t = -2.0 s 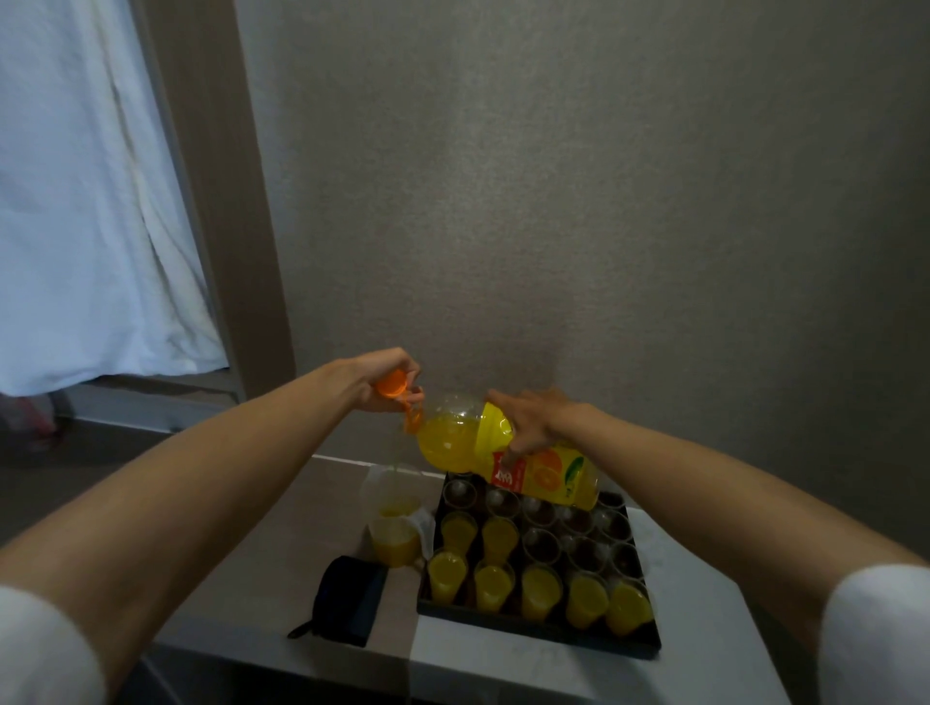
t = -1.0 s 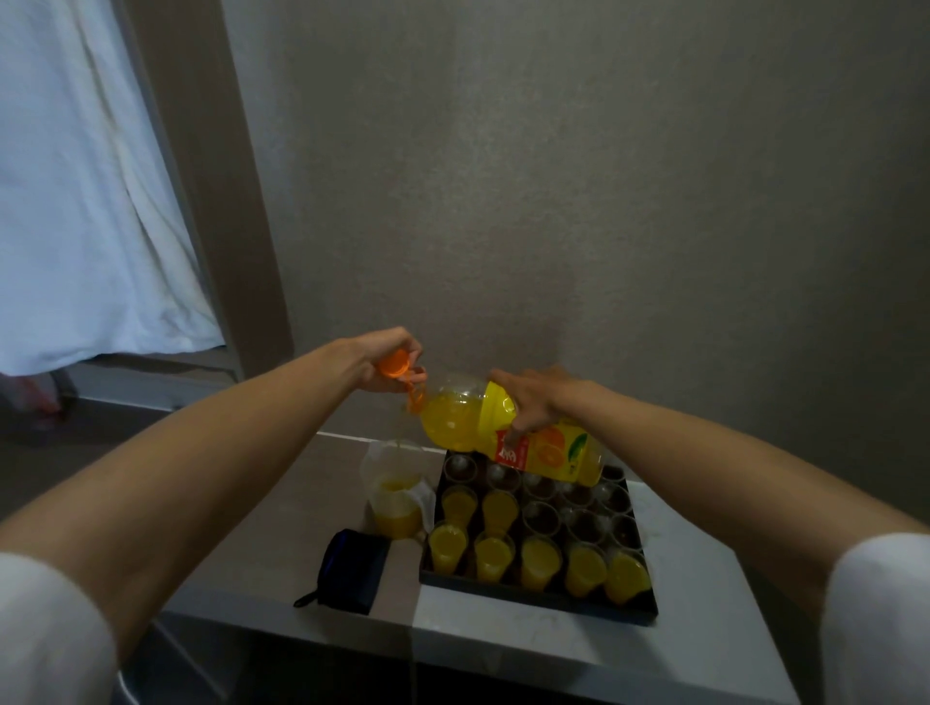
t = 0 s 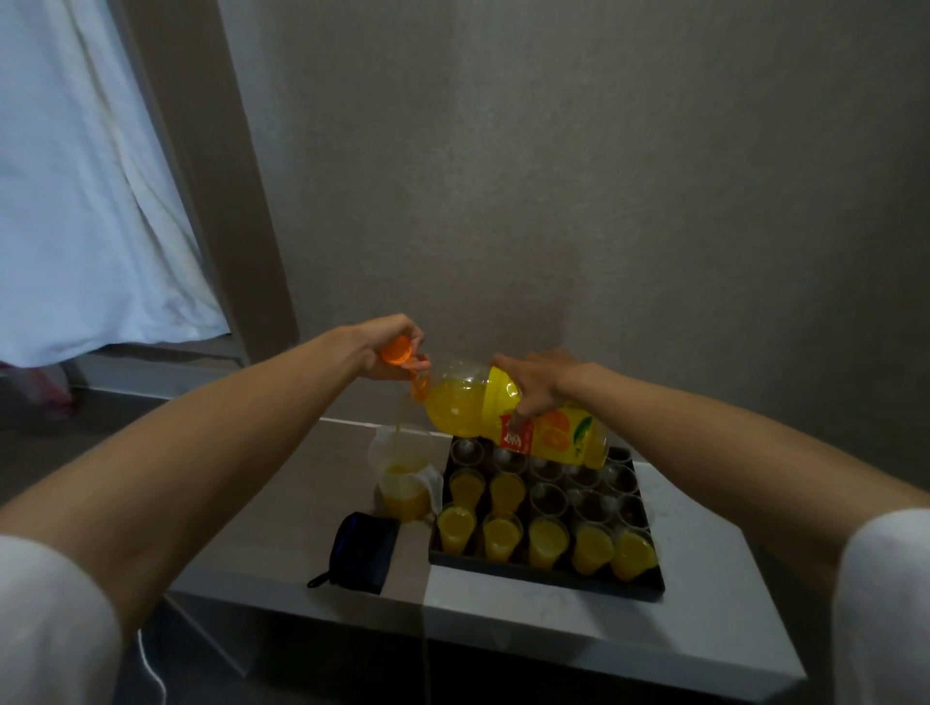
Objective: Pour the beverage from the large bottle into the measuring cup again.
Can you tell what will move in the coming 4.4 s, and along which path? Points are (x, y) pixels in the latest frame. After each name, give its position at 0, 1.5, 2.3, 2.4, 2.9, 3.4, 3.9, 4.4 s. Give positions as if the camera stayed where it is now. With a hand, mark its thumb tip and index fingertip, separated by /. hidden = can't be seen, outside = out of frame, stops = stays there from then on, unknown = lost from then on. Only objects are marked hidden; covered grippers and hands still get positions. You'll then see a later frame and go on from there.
left hand: (420, 350)/(412, 346) (406, 354)/(409, 344) (401, 355)/(406, 348) (401, 355)/(406, 348) (399, 356)/(401, 348) (406, 356)/(409, 352) (406, 354)/(407, 347) (413, 348)/(412, 348)

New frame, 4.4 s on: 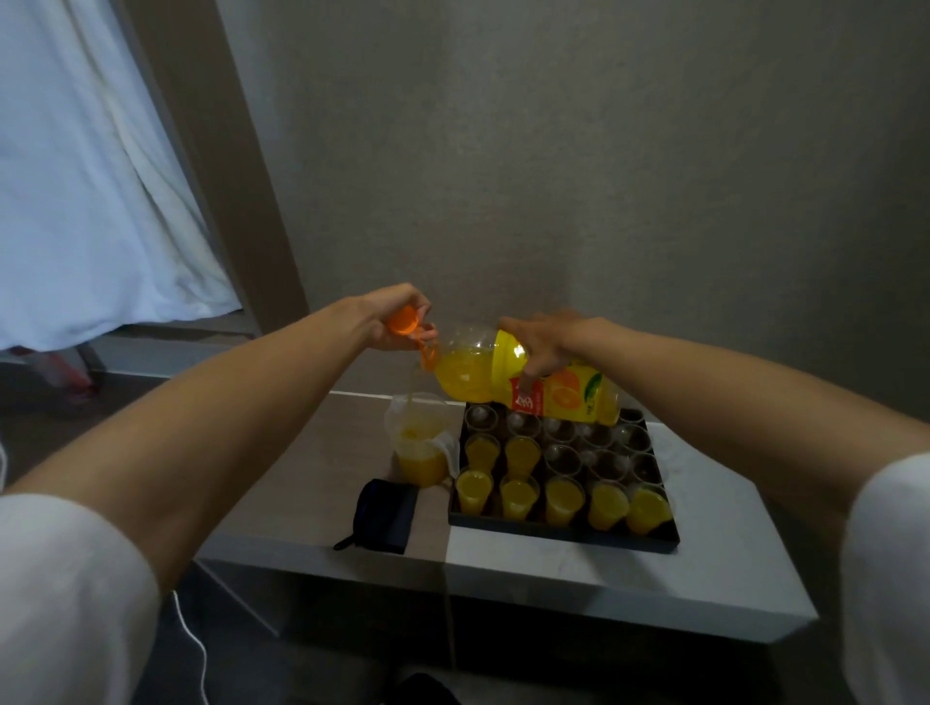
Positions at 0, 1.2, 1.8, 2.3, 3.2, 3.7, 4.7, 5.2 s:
large orange juice bottle: (525, 378) (521, 382) (518, 388) (520, 387) (512, 390) (487, 391) (449, 309) (418, 313)
orange bottle cap: (403, 318) (396, 324) (396, 333) (398, 331) (391, 331) (370, 325) (394, 222) (398, 236)
left hand: (426, 314)/(425, 314) (410, 331)/(411, 318) (411, 339)/(416, 328) (415, 335)/(424, 325) (408, 339)/(409, 326) (388, 327)/(388, 317) (409, 213)/(411, 190) (412, 232)/(416, 207)
right hand: (515, 389)/(499, 322) (514, 392)/(497, 329) (513, 401)/(495, 337) (515, 396)/(497, 333) (505, 402)/(489, 341) (479, 404)/(467, 334) (434, 340)/(470, 278) (409, 340)/(443, 302)

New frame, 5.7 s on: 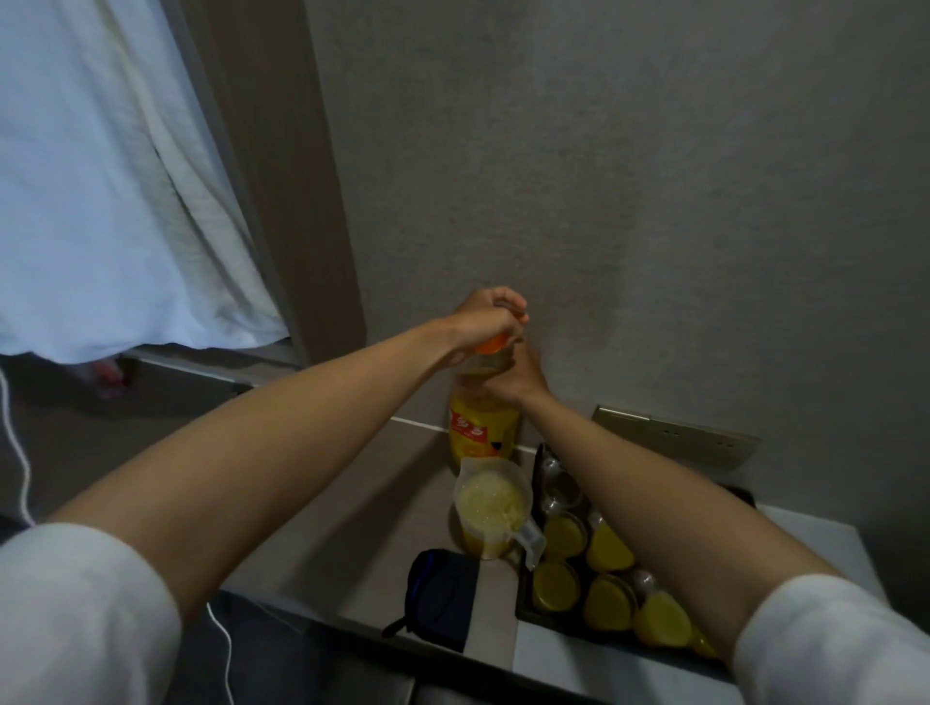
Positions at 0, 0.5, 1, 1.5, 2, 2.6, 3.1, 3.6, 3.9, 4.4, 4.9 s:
large orange juice bottle: (484, 407) (498, 423) (509, 426) (508, 421) (508, 422) (508, 424) (508, 425) (511, 422) (512, 436) stops
orange bottle cap: (490, 343) (503, 351) (515, 358) (525, 364) (528, 374) stops
left hand: (509, 337)/(523, 313) (523, 370)/(526, 352) (483, 325)/(487, 357) (529, 371)/(517, 356) (524, 376)/(518, 356) (531, 376)/(519, 359) (517, 377)/(506, 369) (493, 399)/(485, 368) (461, 460)/(478, 432) (461, 533)/(518, 458) (463, 532)/(523, 468)
right hand: (449, 378)/(486, 340) (473, 411)/(506, 382) (479, 410)/(532, 396) (486, 412)/(524, 391) (486, 418)/(527, 395) (481, 413)/(524, 391) (482, 416)/(525, 390) (473, 445)/(553, 394) (488, 468)/(566, 423) (486, 528)/(532, 466) (491, 544)/(530, 471)

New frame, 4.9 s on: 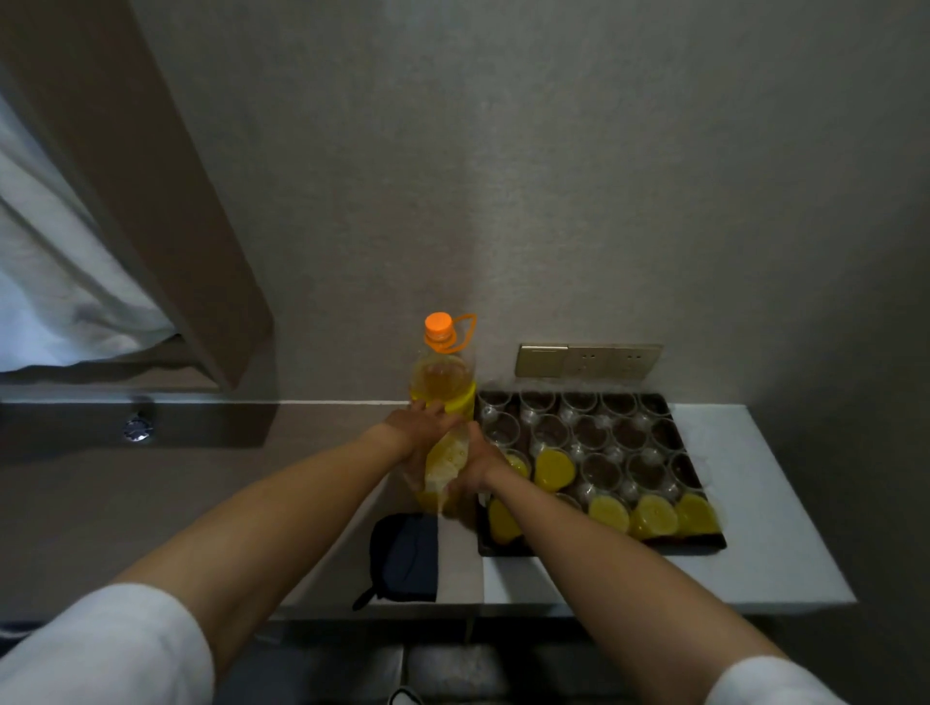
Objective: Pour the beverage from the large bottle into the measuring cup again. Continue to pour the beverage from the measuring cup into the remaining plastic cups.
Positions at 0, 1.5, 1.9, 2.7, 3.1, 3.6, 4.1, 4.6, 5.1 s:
clear measuring cup: (443, 465) (576, 407) (643, 397) (722, 407) (718, 403) (709, 397) (705, 388) (668, 381) (648, 396)
small clear plastic cup: (599, 474) (599, 474) (599, 474) (599, 474) (600, 474) (606, 469) (607, 403) (564, 361) (538, 375)
left hand: (412, 489)/(460, 416) (572, 420)/(606, 323) (638, 418)/(675, 316) (590, 453)/(615, 441) (583, 480)/(616, 449) (602, 483)/(616, 448) (618, 436)/(616, 391) (586, 364)/(562, 329) (566, 386)/(530, 345)
right hand: (442, 494)/(467, 418) (637, 366)/(655, 413) (702, 379)/(705, 417) (803, 406)/(790, 413) (799, 400)/(786, 418) (784, 391)/(776, 411) (778, 376)/(769, 393) (742, 359)/(736, 377) (716, 354)/(707, 371)

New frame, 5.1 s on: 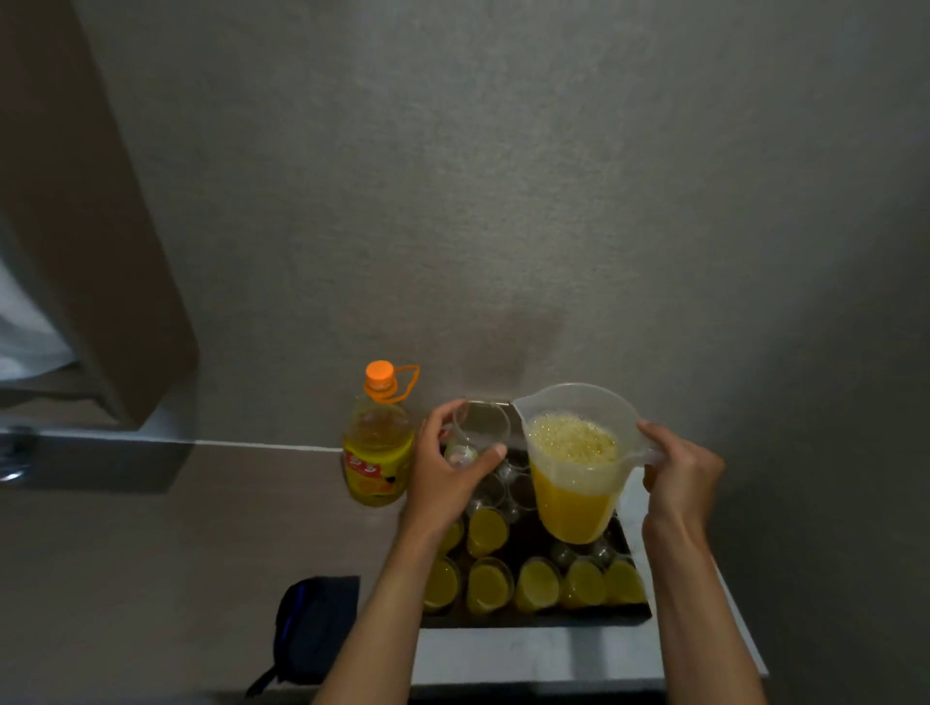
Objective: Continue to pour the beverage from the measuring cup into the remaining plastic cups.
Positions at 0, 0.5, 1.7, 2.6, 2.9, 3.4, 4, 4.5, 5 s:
clear measuring cup: (578, 461) (575, 480) (559, 477) (558, 481) (556, 480) (559, 476) (562, 471) stops
small clear plastic cup: (475, 433) (473, 450) (458, 464) (453, 480) stops
left hand: (501, 446)/(469, 403) (499, 466)/(468, 419) (491, 480)/(460, 437) (483, 501)/(452, 460) stops
right hand: (640, 425)/(632, 441) (627, 421)/(625, 454) (597, 407)/(616, 453) (593, 406)/(615, 455) (593, 404)/(616, 457) (594, 398)/(616, 446) (597, 393)/(615, 439) (597, 392)/(617, 443) (602, 392)/(626, 444)

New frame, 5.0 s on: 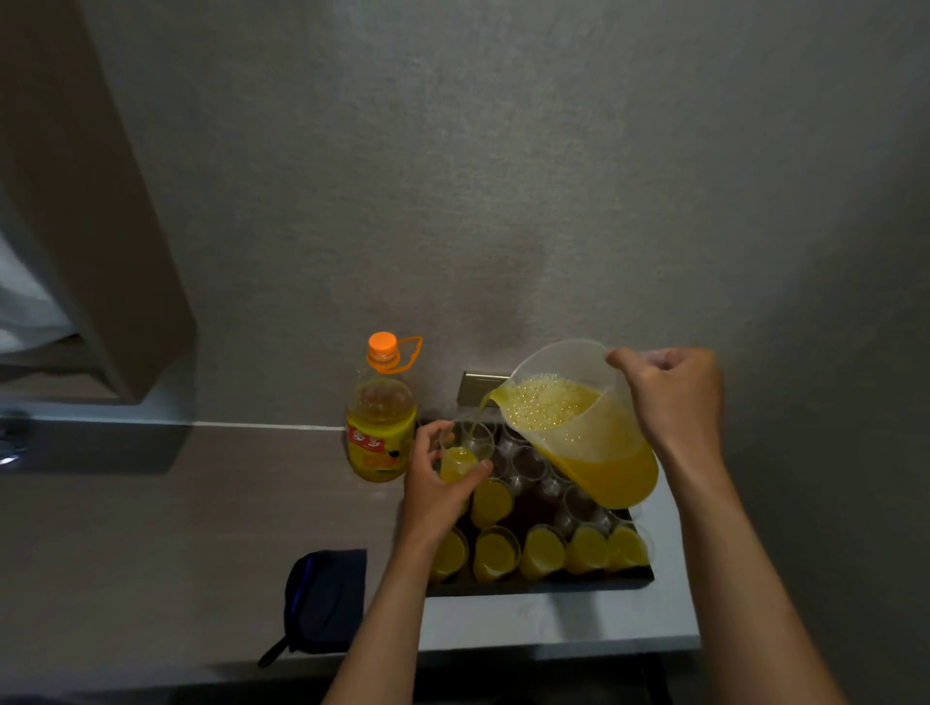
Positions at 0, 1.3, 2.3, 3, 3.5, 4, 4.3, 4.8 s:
clear measuring cup: (580, 423) (590, 435) (595, 445) (598, 450) (599, 447) (595, 447) (592, 447) (584, 451)
small clear plastic cup: (464, 451) (473, 455) stops
left hand: (491, 464)/(456, 427) (500, 470)/(467, 432) stops
right hand: (611, 347)/(637, 396) (619, 361)/(641, 408) (622, 368)/(652, 417) (620, 377)/(657, 422) (621, 375)/(654, 417) (616, 376)/(650, 416) (611, 376)/(648, 417) (603, 381)/(634, 419)

